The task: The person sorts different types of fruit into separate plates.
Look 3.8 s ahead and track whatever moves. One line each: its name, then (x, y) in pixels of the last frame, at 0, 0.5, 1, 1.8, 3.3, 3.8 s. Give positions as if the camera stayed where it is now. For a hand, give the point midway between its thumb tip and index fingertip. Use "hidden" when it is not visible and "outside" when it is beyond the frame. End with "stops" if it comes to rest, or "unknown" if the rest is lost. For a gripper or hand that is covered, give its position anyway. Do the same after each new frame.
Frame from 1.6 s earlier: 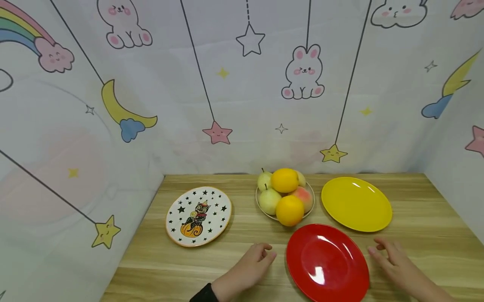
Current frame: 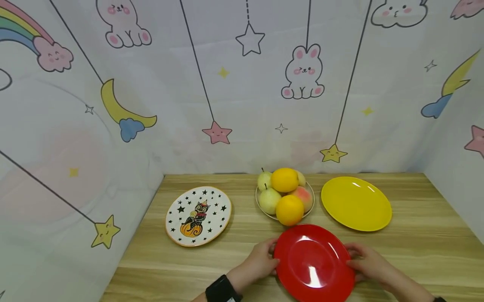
red plate: (315, 264) (299, 264) (291, 262) stops
left hand: (276, 247) (262, 248) (255, 247) (253, 247) (176, 204) (162, 212)
right hand: (338, 252) (322, 251) (314, 249) (313, 248) (318, 248) (318, 250)

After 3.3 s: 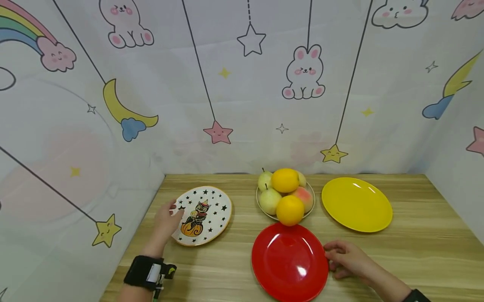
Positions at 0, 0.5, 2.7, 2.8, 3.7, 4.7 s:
white plate with cat and stars: (200, 216) (200, 216) (197, 247) (199, 250) (210, 258) (212, 259)
left hand: (177, 204) (162, 212) (164, 236) (165, 238) (178, 239) (182, 238)
right hand: (319, 249) (318, 251) (314, 258) stops

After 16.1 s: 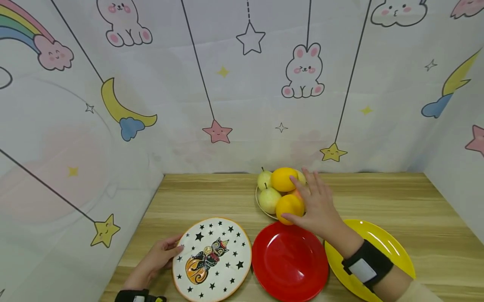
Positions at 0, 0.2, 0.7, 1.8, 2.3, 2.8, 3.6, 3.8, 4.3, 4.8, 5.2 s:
orange: (290, 210) (290, 210) (290, 210) (289, 209) (289, 209) (287, 207) (270, 214) (264, 216) (244, 223) (231, 230) (225, 235)
right hand: (283, 195) (276, 196) (266, 202) (271, 211) (271, 211) (270, 208) (253, 215) (246, 217) (227, 225) (214, 235) (207, 241)

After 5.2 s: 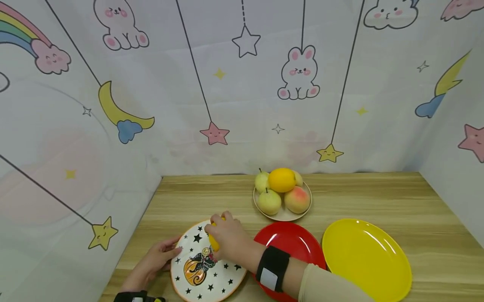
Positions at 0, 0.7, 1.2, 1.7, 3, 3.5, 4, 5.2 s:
right hand: (205, 242) (208, 248) (209, 247) (210, 247) (208, 236) (212, 222) (228, 196) (262, 162)

